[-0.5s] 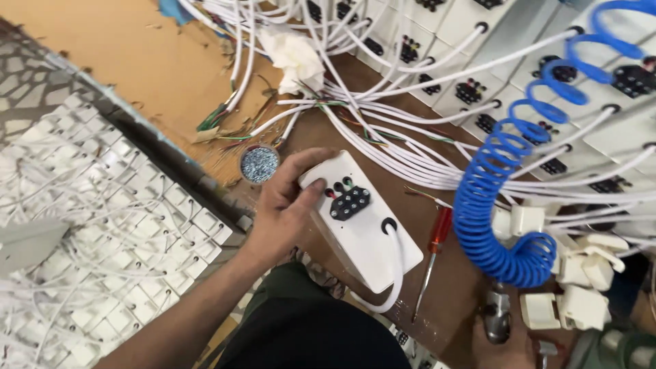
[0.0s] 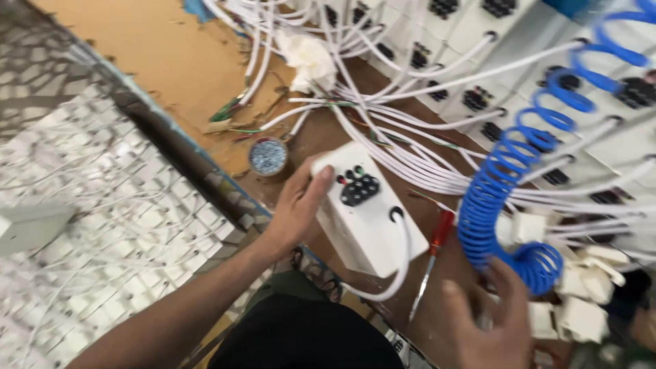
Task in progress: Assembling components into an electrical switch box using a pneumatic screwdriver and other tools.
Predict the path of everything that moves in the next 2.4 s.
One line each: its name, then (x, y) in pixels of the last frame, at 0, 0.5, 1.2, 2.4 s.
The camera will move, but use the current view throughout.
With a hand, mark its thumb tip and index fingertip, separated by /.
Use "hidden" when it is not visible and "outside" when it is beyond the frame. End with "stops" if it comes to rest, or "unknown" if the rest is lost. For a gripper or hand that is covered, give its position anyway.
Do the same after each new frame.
white metal switch box with cable: (366, 217) (356, 192) (306, 248) (382, 236)
left hand: (330, 171)/(341, 159) (312, 174)/(319, 170) (309, 194)/(312, 225) (353, 190)/(361, 219)
right hand: (447, 286)/(496, 260) (361, 222)/(417, 189) (296, 324)/(347, 297) (319, 279)/(379, 297)

